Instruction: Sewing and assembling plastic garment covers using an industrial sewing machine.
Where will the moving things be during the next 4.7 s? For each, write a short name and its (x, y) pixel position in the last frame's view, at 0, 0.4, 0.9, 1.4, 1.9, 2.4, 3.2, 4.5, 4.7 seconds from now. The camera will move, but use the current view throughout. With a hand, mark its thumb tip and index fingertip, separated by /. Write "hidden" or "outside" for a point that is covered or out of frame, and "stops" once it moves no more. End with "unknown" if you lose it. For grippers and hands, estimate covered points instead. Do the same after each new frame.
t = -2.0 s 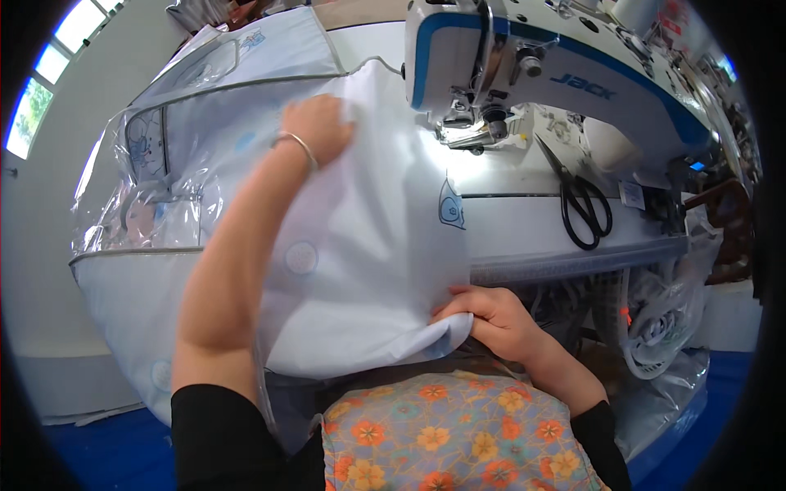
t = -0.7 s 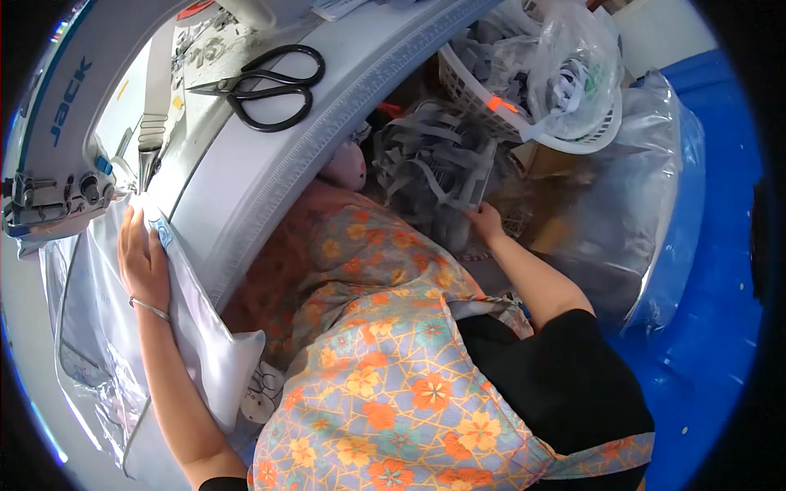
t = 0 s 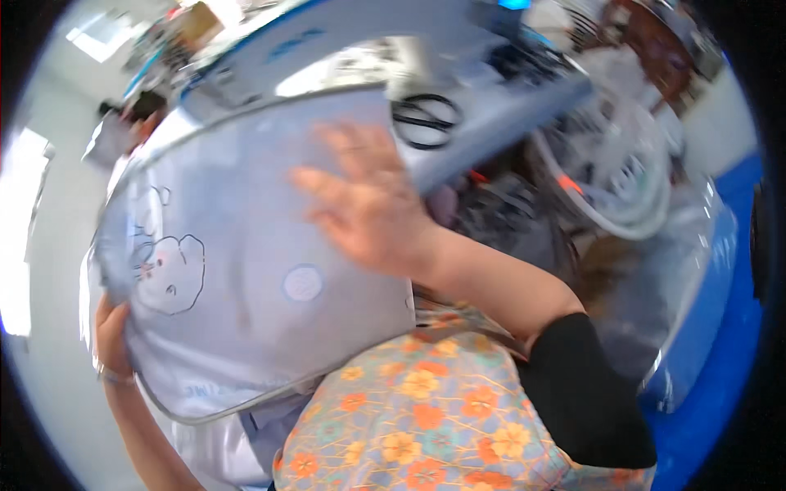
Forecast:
large pale blue printed cover with clear window: (227, 448) (227, 448) (227, 448) (227, 448) (227, 448) (142, 264) (151, 269) (177, 222) (177, 222)
glossy cartoon flap panel with gray trim: (258, 258) (249, 313) (256, 301) (254, 298) (252, 296) (250, 295) (252, 294) (250, 278) (250, 278)
left hand: (132, 302)/(136, 289) (274, 216)/(264, 188) (298, 190)/(292, 167) (298, 188)/(293, 169) (295, 185)/(291, 168) (298, 185)/(293, 170) (299, 188)/(293, 168) (257, 204)/(261, 180) (239, 235)/(246, 212)
right hand: (308, 238)/(295, 202) (331, 248)/(307, 235) (341, 234)/(319, 228) (338, 231)/(316, 227) (337, 225)/(315, 224) (311, 157)/(300, 155) (307, 156)/(296, 154) (566, 158)/(569, 158) (570, 157)/(569, 157)

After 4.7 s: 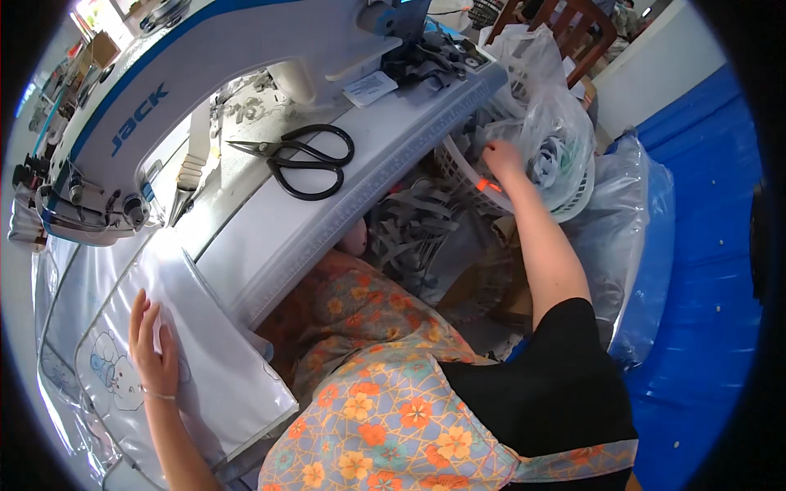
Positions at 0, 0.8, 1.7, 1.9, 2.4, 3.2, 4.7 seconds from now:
large pale blue printed cover with clear window: (98, 319) (98, 319) (98, 319) (98, 319) (98, 319) (107, 361) (146, 405)
long gray webbing strap: hidden (485, 133) (182, 311) (151, 274) (120, 267) (115, 269) (102, 279)
left hand: (158, 326)/(156, 301) (158, 354)/(156, 330) (148, 340)/(150, 343) (114, 309)/(115, 312) (186, 254)/(178, 238) (186, 248)/(180, 238) (181, 260)/(179, 238)
right hand: (484, 149)/(483, 148) (487, 127)/(486, 123) (226, 296)/(222, 291) (198, 239)/(200, 238) (186, 214)/(190, 208) (223, 259)/(215, 253) (328, 416)/(316, 424)

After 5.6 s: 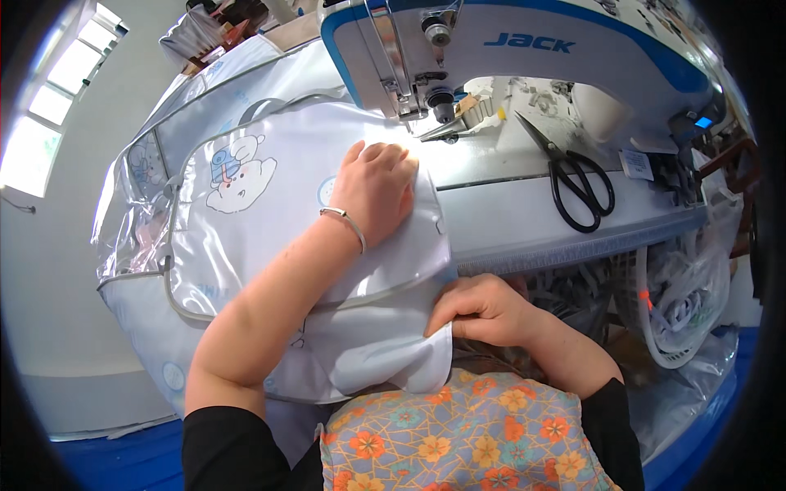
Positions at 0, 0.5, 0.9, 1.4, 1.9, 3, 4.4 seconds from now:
large pale blue printed cover with clear window: (258, 245) (258, 235) (233, 277) (231, 230) (236, 240) (251, 217) (248, 222)
glossy cartoon flap panel with gray trim: (307, 206) (298, 180) (287, 184) (300, 140) (276, 153) (282, 136) (283, 135)
long gray webbing strap: (295, 99) (284, 78) (264, 89) (290, 78) (298, 65) (307, 48) (370, 119)
left hand: (403, 184)/(410, 167) (386, 172)/(404, 163) (124, 309)/(122, 312) (86, 200)/(87, 209) (355, 204)/(365, 160) (401, 186)/(404, 176) (374, 166)/(377, 154)
right hand: (444, 334)/(432, 332) (456, 285)/(437, 284) (457, 310)/(439, 303) (430, 308)/(409, 299) (415, 311)/(397, 303) (433, 284)/(404, 279) (410, 156)/(419, 157)

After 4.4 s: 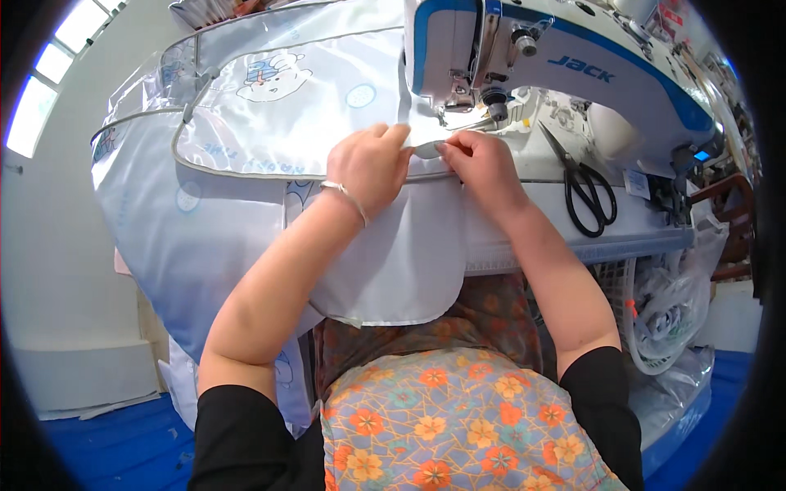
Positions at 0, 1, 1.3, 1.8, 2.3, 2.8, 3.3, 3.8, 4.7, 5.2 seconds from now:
large pale blue printed cover with clear window: (264, 196) (278, 189) (274, 186) (279, 171) (286, 164) (277, 178) (269, 180) (265, 181) (265, 206) (264, 207)
glossy cartoon flap panel with gray trim: (313, 110) (318, 113) (315, 109) (315, 99) (319, 92) (315, 87) (303, 81) (296, 72) (301, 57) (305, 52)
long gray webbing strap: (404, 108) (416, 122) (415, 113) (411, 112) (413, 116) (413, 109) (387, 60) (379, 46) hidden hidden
left hand: (403, 154)/(406, 142) (436, 185)/(449, 164) (436, 178)/(448, 158) (431, 167)/(438, 153) (435, 170)/(437, 149) (344, 276)/(364, 239) (334, 233)/(355, 205) (351, 222)/(363, 195) (416, 167)/(416, 166) (425, 169)/(407, 165)
right hand: (438, 149)/(445, 151) (471, 166)/(456, 158) (469, 158)/(453, 150) (465, 157)/(451, 147) (464, 169)/(451, 155) (465, 178)/(453, 171) (464, 191)/(443, 176) (453, 187)/(433, 162) (413, 288)/(395, 267) (355, 342)/(342, 330)

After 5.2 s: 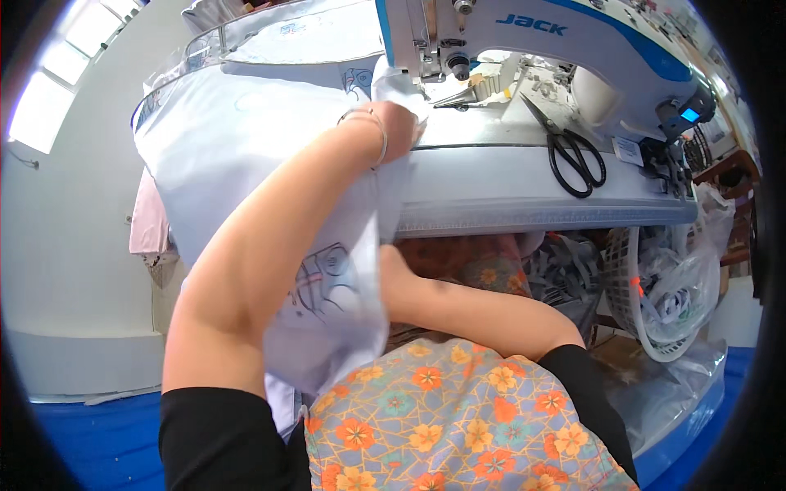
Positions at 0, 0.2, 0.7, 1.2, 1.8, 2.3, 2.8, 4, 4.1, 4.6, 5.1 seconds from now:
large pale blue printed cover with clear window: (270, 166) (286, 176) (296, 166) (304, 157) (296, 151) (291, 146) (297, 162) (312, 177) (312, 176) (321, 145) (310, 147)
glossy cartoon flap panel with gray trim: (309, 34) (313, 26) (322, 21) (321, 7) (310, 4) (312, 1) outside hidden hidden hidden hidden
left hand: (416, 135)/(401, 135) (418, 155)/(410, 142) (429, 138)/(423, 128) (404, 149)/(417, 135) (389, 116)/(411, 109) (377, 89)/(381, 85) (241, 203)/(231, 197) (206, 339)/(226, 338) (205, 334)/(224, 335) (288, 212)/(285, 200) (416, 198)/(432, 169)
right hand: (341, 288)/(330, 277) (431, 306)/(419, 287) (464, 274)/(449, 263) (499, 235)/(486, 234) (445, 240)/(433, 235) (428, 208)/(418, 195) (438, 208)/(420, 195) (458, 192)/(435, 178) (457, 193)/(435, 179) (435, 199)/(425, 179) (660, 280)/(660, 281)

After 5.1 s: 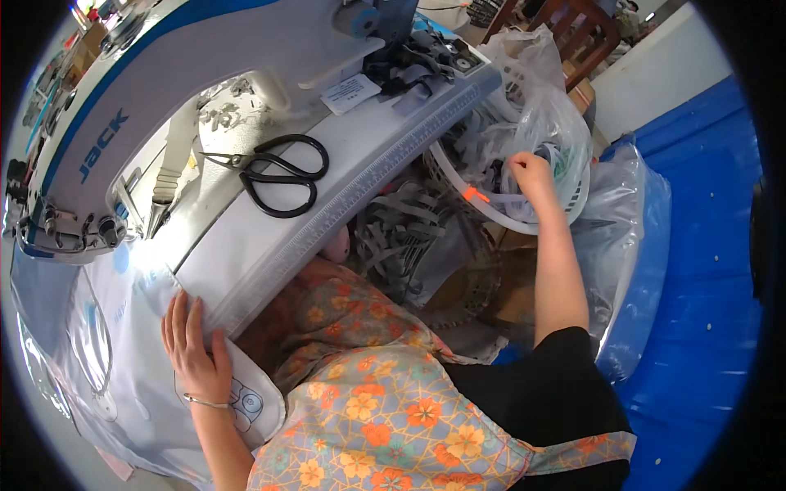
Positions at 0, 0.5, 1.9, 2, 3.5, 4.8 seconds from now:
short gray strap with black buckle: hidden (511, 170) (207, 307) (205, 304) hidden (131, 252)
left hand: (207, 335)/(195, 303) (205, 332)/(193, 300) (209, 315)/(221, 296) (207, 313)/(217, 295) (168, 266)/(164, 261) (157, 253)/(152, 248)
right hand: (505, 159)/(507, 157) (508, 150)/(508, 152) (201, 302)/(203, 296) (197, 299)/(198, 293) (167, 190)/(164, 188) (166, 248)/(165, 245)

